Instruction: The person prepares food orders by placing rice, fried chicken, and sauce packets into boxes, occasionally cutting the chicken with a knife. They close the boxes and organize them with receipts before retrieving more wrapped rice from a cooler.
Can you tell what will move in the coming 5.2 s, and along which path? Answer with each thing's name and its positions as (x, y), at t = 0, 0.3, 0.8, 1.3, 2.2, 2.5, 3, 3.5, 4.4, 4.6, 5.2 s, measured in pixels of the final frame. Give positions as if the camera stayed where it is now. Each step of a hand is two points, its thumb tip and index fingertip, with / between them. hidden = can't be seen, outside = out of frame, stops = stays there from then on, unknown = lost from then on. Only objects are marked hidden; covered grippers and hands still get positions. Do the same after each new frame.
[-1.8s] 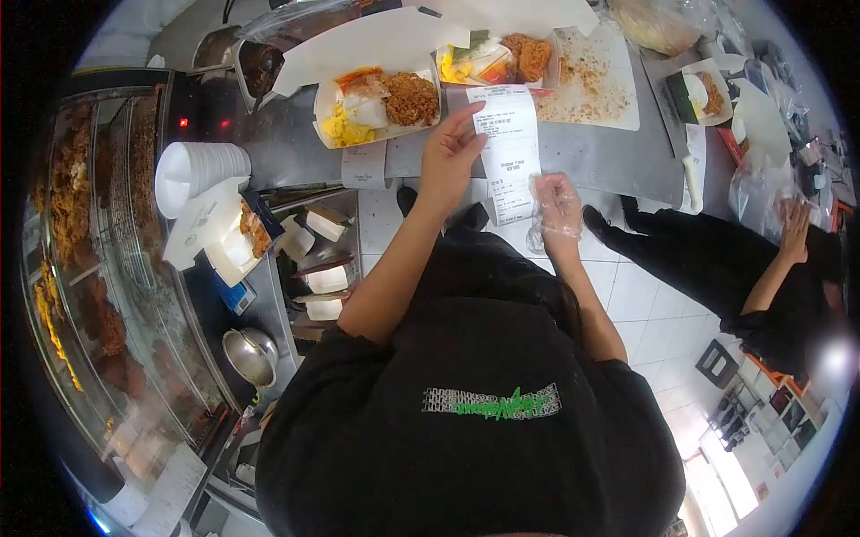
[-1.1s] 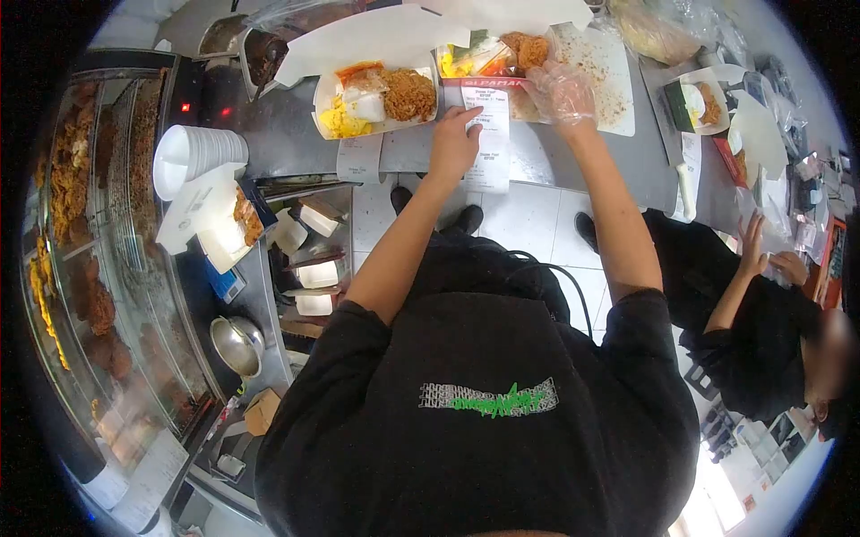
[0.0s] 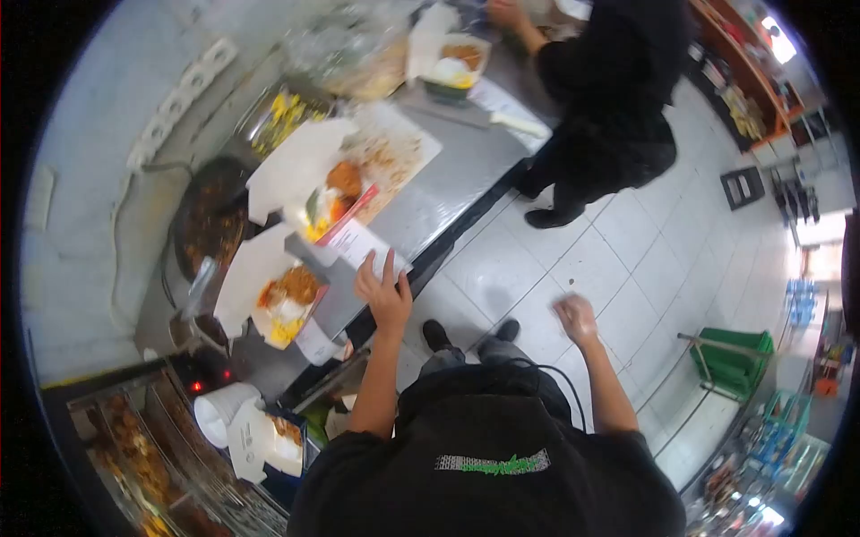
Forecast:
orange sauce packet: hidden hidden hidden hidden hidden hidden hidden hidden (643, 316) (616, 213) hidden
orange sauce packet: hidden hidden hidden hidden hidden hidden hidden hidden (573, 359) (545, 306) (486, 84)
left hand: (406, 272)/(390, 248) (515, 265)/(509, 239) (626, 349)/(621, 345) (709, 341)/(707, 338) (690, 402)/(688, 397) (667, 406)/(666, 400) (631, 395)/(629, 388) (688, 395)/(687, 390) (573, 352)/(562, 339) (547, 305)/(533, 294) (484, 91)/(474, 89)
right hand: (555, 307)/(562, 308) (636, 393)/(636, 396) (718, 447)/(712, 448) (717, 503)/(714, 505) (714, 479)/(715, 479) (714, 478)/(716, 479) (717, 477)/(722, 480) (734, 465)/(736, 465) (657, 307)/(650, 296) (626, 204)/(617, 186) (545, 23)/(542, 22)

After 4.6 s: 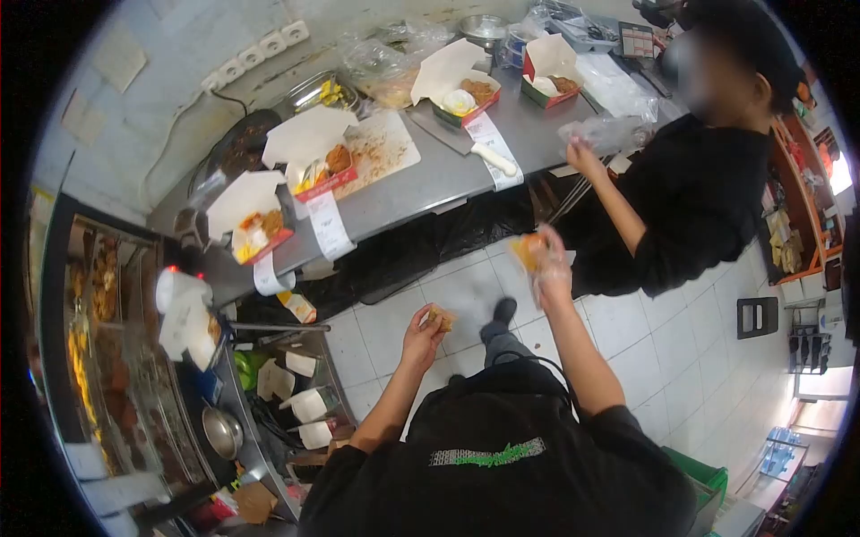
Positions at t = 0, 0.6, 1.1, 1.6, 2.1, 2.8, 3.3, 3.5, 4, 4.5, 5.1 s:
long white order receipt: (329, 226) (329, 226) (329, 226) (329, 226) (329, 226) (329, 226) (329, 226) (329, 226) (331, 218) (358, 204) (351, 205)
white-lidded red meal box: (322, 172) (322, 172) (322, 172) (322, 172) (322, 172) (322, 172) (322, 172) (322, 172) (323, 172) (356, 145) (348, 128)
orange sauce packet: (439, 320) (462, 112) hidden hidden hidden hidden hidden hidden hidden hidden hidden
small green packet: hidden hidden hidden (402, 40) (474, 6) hidden hidden hidden hidden hidden hidden
left hand: (439, 317)/(435, 305) (453, 116)/(453, 116) (408, 134)/(416, 136) (361, 139)/(369, 136) (368, 136)/(375, 133) (388, 137)/(396, 136) (375, 154)/(384, 153) (357, 180)/(361, 176) (328, 217)/(315, 200) (352, 190)/(349, 176) (319, 160)/(316, 147)
right hand: (538, 241)/(543, 227) (543, 70)/(544, 71) (396, 40)/(397, 38) (394, 45)/(397, 41) (455, 9)/(459, 7) (584, 82)/(593, 86) (521, 30)/(524, 29) (416, 91)/(417, 92) (350, 159)/(350, 150) (386, 139)/(392, 136) (350, 99)/(364, 103)

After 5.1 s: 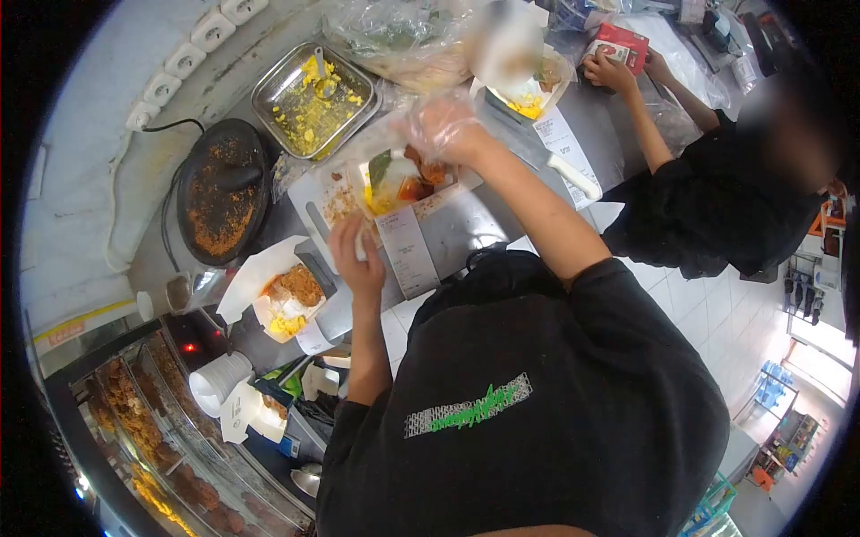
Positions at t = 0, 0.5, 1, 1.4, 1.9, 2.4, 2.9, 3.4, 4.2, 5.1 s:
white-lidded red meal box: (406, 179) (410, 168) (401, 173) (403, 174) (401, 174) (406, 175) (405, 174) (398, 176) (423, 141) (423, 141)
red-lidded meal box: (290, 301) (290, 301) (290, 301) (290, 301) (290, 301) (290, 301) (290, 301) (290, 301) (288, 300) (304, 283)
left hand: (369, 233)/(359, 214) (358, 136)/(344, 110) (374, 180)/(371, 172) (385, 184)/(348, 163) (351, 183)/(350, 178) (361, 197)/(355, 185) (396, 214)/(391, 154) (392, 211)/(405, 181) (251, 361)/(245, 353) (256, 324)/(262, 312)
right hand: (399, 129)/(419, 128) (547, 68)/(543, 57) (476, 19)/outside (420, 164)/(433, 125) (431, 146)/(430, 151) (444, 160)/(445, 152) (429, 198)/(393, 148) (434, 192)/(397, 170) (256, 293)/(254, 275) (275, 291)/(287, 272)

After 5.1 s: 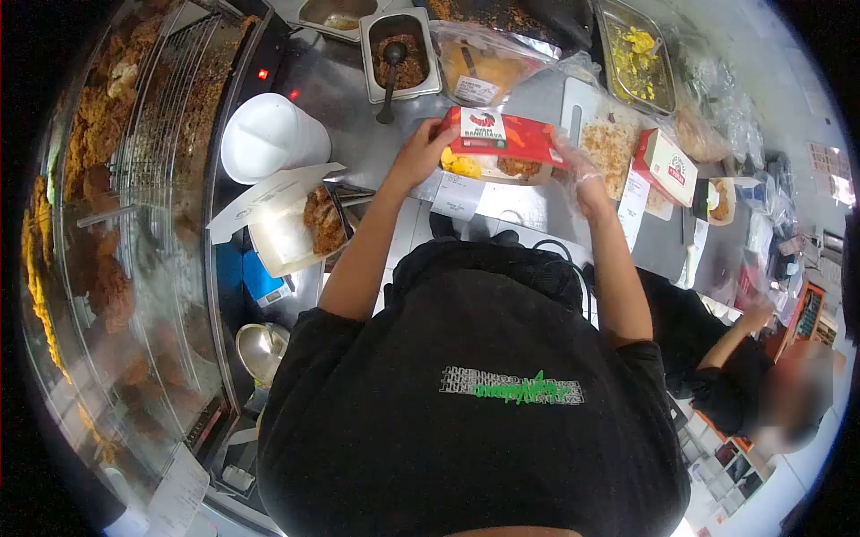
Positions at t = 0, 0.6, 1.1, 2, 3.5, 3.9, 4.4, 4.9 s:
white order receipt: (458, 196) (458, 196) (458, 196) (458, 196) (458, 196) (458, 196) (458, 196) (475, 213)
left hand: (456, 129)/(445, 123) (454, 153)/(442, 128) (477, 179)/(498, 129) (469, 181)/(498, 160) (490, 180)/(512, 141) (488, 179)/(509, 153) (438, 183)/(423, 161) (469, 221)/(451, 207)
right hand: (562, 139)/(551, 132) (541, 169)/(540, 149) (516, 183)/(505, 126) (530, 188)/(504, 155) (532, 183)/(501, 161) (521, 187)/(502, 172) (509, 181)/(503, 137) (499, 190)/(492, 131)

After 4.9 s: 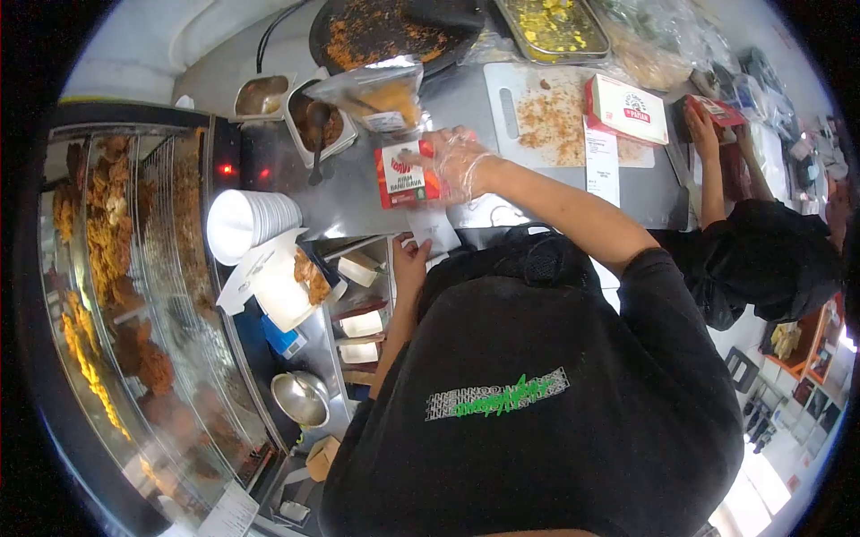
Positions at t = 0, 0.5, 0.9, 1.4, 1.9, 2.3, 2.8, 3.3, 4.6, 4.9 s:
red-lidded meal box: (419, 173) (549, 86) hidden hidden hidden hidden hidden (535, 99) stops
white order receipt: (433, 231) (512, 155) hidden hidden hidden hidden hidden (511, 170) stops
dark blue box of chicken and rice: (292, 286) (292, 286) (292, 286) (292, 286) (292, 286) (310, 276) (349, 239) (413, 184) (432, 161) (431, 159)
white order receipt: hidden outside outside outside outside outside outside (161, 466) (408, 255) (396, 250)
left hand: (428, 240)/(412, 232) (502, 149)/(495, 144) (503, 150)/(507, 132) (516, 183)/(518, 170) (403, 336)/(398, 329) (351, 358)/(349, 348) (219, 534)/outside (177, 466)/(157, 468) (397, 271)/(391, 249) (389, 273)/(375, 256)
right hand: (430, 205)/(407, 153) (555, 123)/(562, 55) (574, 97)/(589, 33) (527, 125)/(508, 76) (355, 252)/(352, 229) (315, 277)/(314, 261) (462, 178)/(461, 165) (432, 223)/(424, 207) (436, 194)/(434, 188) (437, 193)/(434, 187)

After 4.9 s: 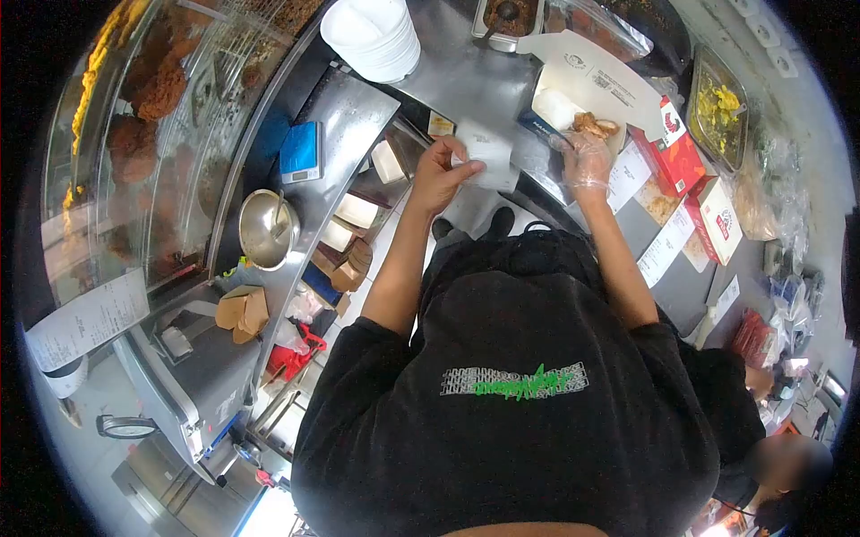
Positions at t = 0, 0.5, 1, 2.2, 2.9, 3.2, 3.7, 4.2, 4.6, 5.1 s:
white order receipt: (484, 158) (490, 169) (507, 176) hidden hidden hidden (528, 268) (532, 224) (463, 241) (481, 202)
small green packet: hidden hidden hidden hidden (813, 210) (574, 103) stops
left hand: (475, 168)/(476, 145) (487, 189)/(497, 161) (505, 188)/(515, 164) (463, 220)/(458, 214) (456, 261)/(457, 255) (419, 305)/(420, 299) (437, 346)/(437, 343) (442, 320)/(435, 318) (447, 273)/(441, 260) (473, 187)/(473, 160)
right hand: (566, 144)/(566, 138) (566, 145)/(565, 138) (560, 147)/(558, 142) (800, 226)/(802, 223) (809, 210)/(812, 209) (622, 135)/(632, 113) (520, 258)/(522, 256) (539, 222)/(542, 219) (476, 256)/(471, 248) (558, 159)/(561, 144)

